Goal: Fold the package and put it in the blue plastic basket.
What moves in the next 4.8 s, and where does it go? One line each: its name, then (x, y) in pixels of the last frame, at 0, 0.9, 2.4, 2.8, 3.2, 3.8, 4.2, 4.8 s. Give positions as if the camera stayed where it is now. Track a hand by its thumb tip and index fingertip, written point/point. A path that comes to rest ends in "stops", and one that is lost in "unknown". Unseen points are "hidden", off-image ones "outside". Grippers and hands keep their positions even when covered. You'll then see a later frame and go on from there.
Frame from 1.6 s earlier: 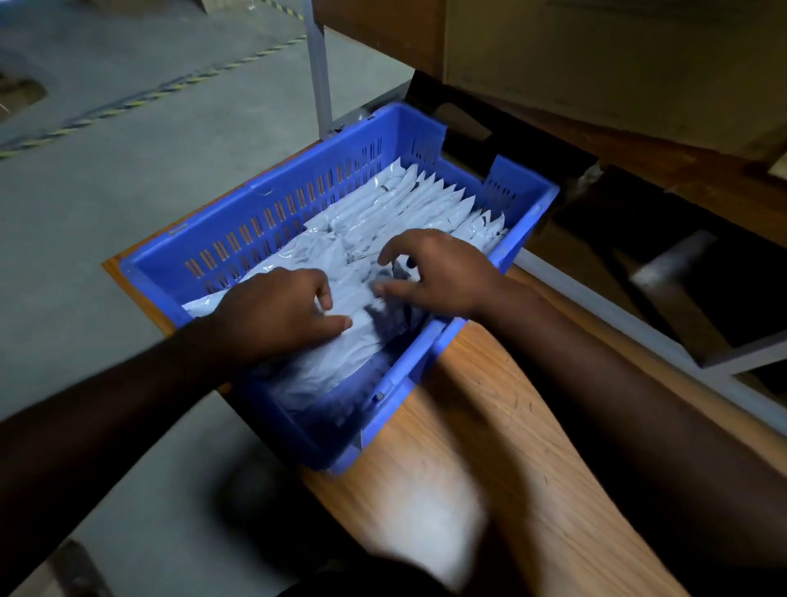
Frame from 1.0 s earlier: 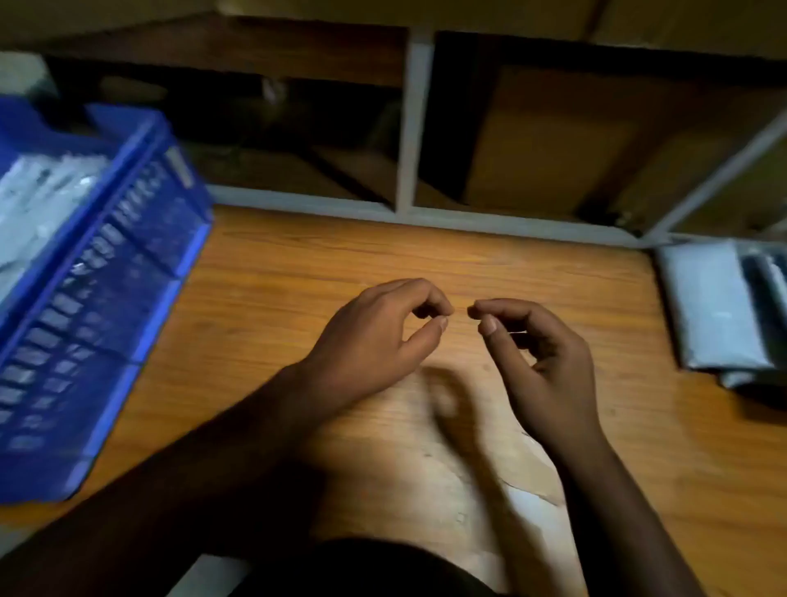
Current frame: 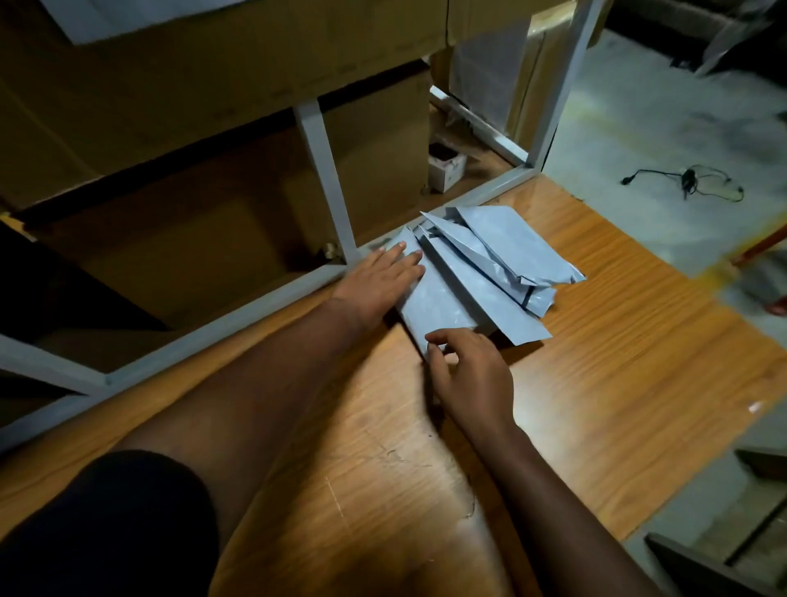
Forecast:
grey plastic mailer package: (430, 302) (285, 461) (299, 451) (304, 454) (298, 453) (308, 452) (304, 450) (305, 446)
left hand: (385, 292)/(424, 260) (257, 467)/(242, 430) (293, 446)/(283, 421) (293, 444)/(283, 419) (260, 458)/(259, 437) (260, 466)/(251, 440) (259, 477)/(245, 441) (258, 467)/(239, 432)
right hand: (435, 348)/(430, 338) (297, 420)/(289, 403) (313, 438)/(301, 418) (312, 437)/(298, 417) (294, 443)/(281, 423) (280, 454)/(273, 428) (332, 426)/(316, 401) (313, 424)/(314, 386)

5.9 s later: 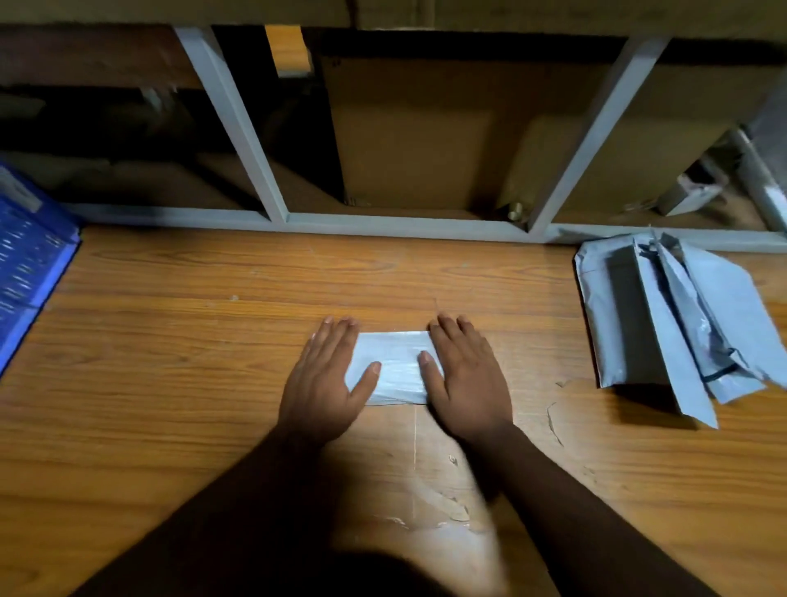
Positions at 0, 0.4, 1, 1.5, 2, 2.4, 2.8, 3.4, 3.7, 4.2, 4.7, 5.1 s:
grey plastic mailer package: (393, 367) (395, 381) (382, 350) (385, 350) (386, 351) (384, 350) (386, 350) (395, 351) (392, 352) (385, 356) stops
left hand: (373, 363)/(359, 325) (370, 378)/(346, 330) (333, 395)/(339, 359) (369, 329)/(366, 300) (368, 328)/(367, 305) (371, 334)/(364, 305) (385, 340)/(378, 308) (369, 353)/(349, 304) (357, 343)/(349, 305) (339, 402)/(336, 374) (367, 345)/(365, 323) (368, 346)/(369, 324)
right hand: (424, 357)/(429, 329) (425, 385)/(440, 327) (433, 390)/(429, 379) (384, 328)/(388, 304) (383, 329)/(387, 304) (406, 332)/(401, 309) (409, 332)/(410, 306) (434, 341)/(448, 305) (429, 348)/(456, 300) (447, 387)/(443, 362) (385, 343)/(390, 321) (384, 343)/(387, 324)

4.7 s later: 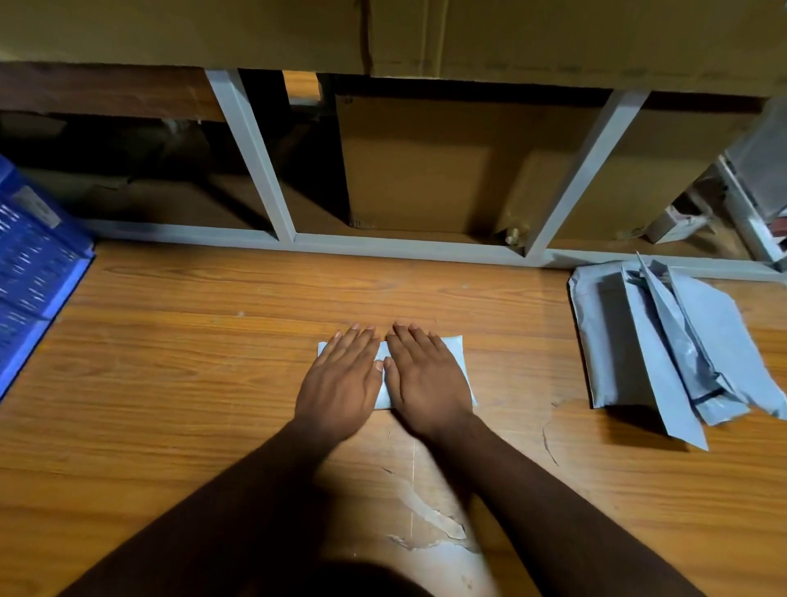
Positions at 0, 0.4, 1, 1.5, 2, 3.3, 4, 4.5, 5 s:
grey plastic mailer package: (393, 373) (392, 373) (396, 377) (366, 390) (37, 361) outside outside outside hidden
left hand: (374, 363)/(372, 341) (375, 364)/(375, 343) (375, 369)/(366, 337) (360, 405)/(343, 339) (3, 403)/(13, 361) outside outside outside (215, 399)/(233, 372)
right hand: (391, 361)/(395, 339) (390, 361)/(393, 342) (421, 364)/(430, 332) (393, 398)/(401, 342) (141, 320)/(120, 301) outside outside outside (216, 369)/(212, 377)

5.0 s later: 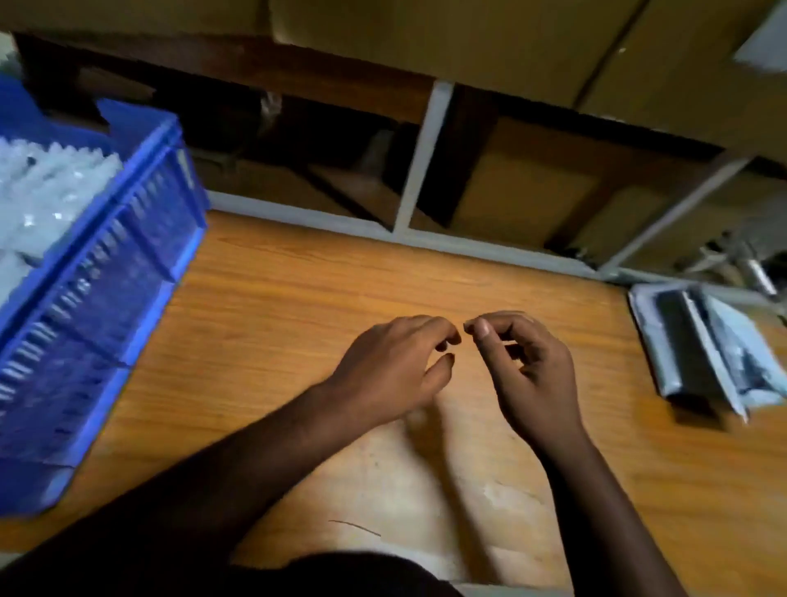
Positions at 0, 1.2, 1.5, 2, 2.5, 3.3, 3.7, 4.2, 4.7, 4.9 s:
grey plastic mailer package: (713, 354) (623, 312) (519, 359) (512, 361) stops
left hand: (452, 353)/(459, 333) (644, 342)/(655, 313) (525, 384)/(509, 356) (517, 350)/(506, 325) (511, 352)/(504, 328) (514, 352)/(500, 318) (515, 351)/(504, 317) (513, 357)/(510, 331) (513, 363)/(484, 321) (515, 361)/(482, 320)
right hand: (481, 324)/(471, 332) (657, 370)/(659, 359) (572, 403)/(553, 385) (528, 354)/(527, 326) (527, 357)/(525, 328) (547, 349)/(549, 323) (541, 351)/(544, 324) (525, 361)/(524, 331) (557, 360)/(562, 330) (559, 359)/(562, 329)

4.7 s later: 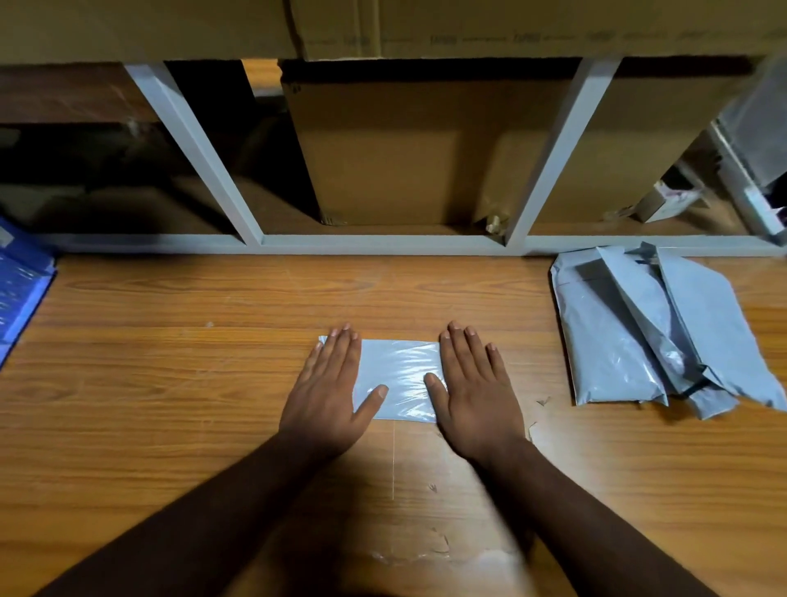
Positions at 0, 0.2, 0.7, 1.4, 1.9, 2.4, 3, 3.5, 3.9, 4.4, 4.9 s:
grey plastic mailer package: (398, 380) (397, 381) (397, 386) (403, 383) (408, 388) (401, 403) (386, 397) (388, 388) (382, 387) (379, 397) (237, 418)
left hand: (378, 387)/(351, 335) (377, 385)/(347, 335) (352, 388)/(327, 351) (387, 386)/(375, 345) (387, 388)/(372, 345) (346, 368)/(343, 365) (338, 430)/(340, 417) (368, 381)/(364, 347) (362, 388)/(345, 346) (361, 396)/(332, 339) (202, 398)/(201, 383)
right hand: (437, 375)/(451, 333) (437, 375)/(451, 333) (426, 375)/(425, 335) (413, 390)/(415, 349) (446, 383)/(450, 341) (458, 350)/(456, 345) (455, 411)/(446, 404) (382, 383)/(381, 345) (399, 386)/(403, 345) (414, 378)/(425, 326) (326, 365)/(319, 354)

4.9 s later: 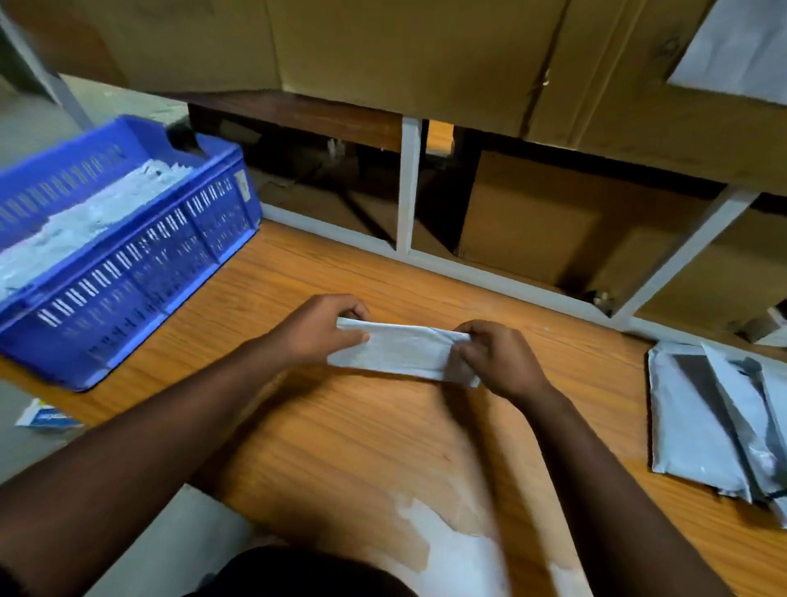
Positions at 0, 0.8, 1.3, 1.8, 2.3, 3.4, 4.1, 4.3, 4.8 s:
grey plastic mailer package: (401, 351) outside (23, 253) (44, 278) (43, 287) hidden hidden hidden hidden
grey plastic mailer package: (775, 412) (775, 412) (775, 412) (775, 412) (775, 412) (775, 412) outside (617, 355) (482, 390)
left hand: (368, 335)/(372, 324) outside (26, 293)/(11, 275) (45, 323)/(0, 296) (51, 268)/(32, 269) (619, 417)/(633, 415) (651, 393)/(677, 390) (581, 346)/(601, 340) (460, 382)/(451, 363)
right hand: (456, 347)/(452, 338) (70, 162)/(66, 157) (117, 232)/(102, 230) (130, 251)/(125, 246) (85, 212)/(106, 201) (751, 420)/(761, 413) outside (619, 431)/(640, 398) (524, 410)/(516, 371)

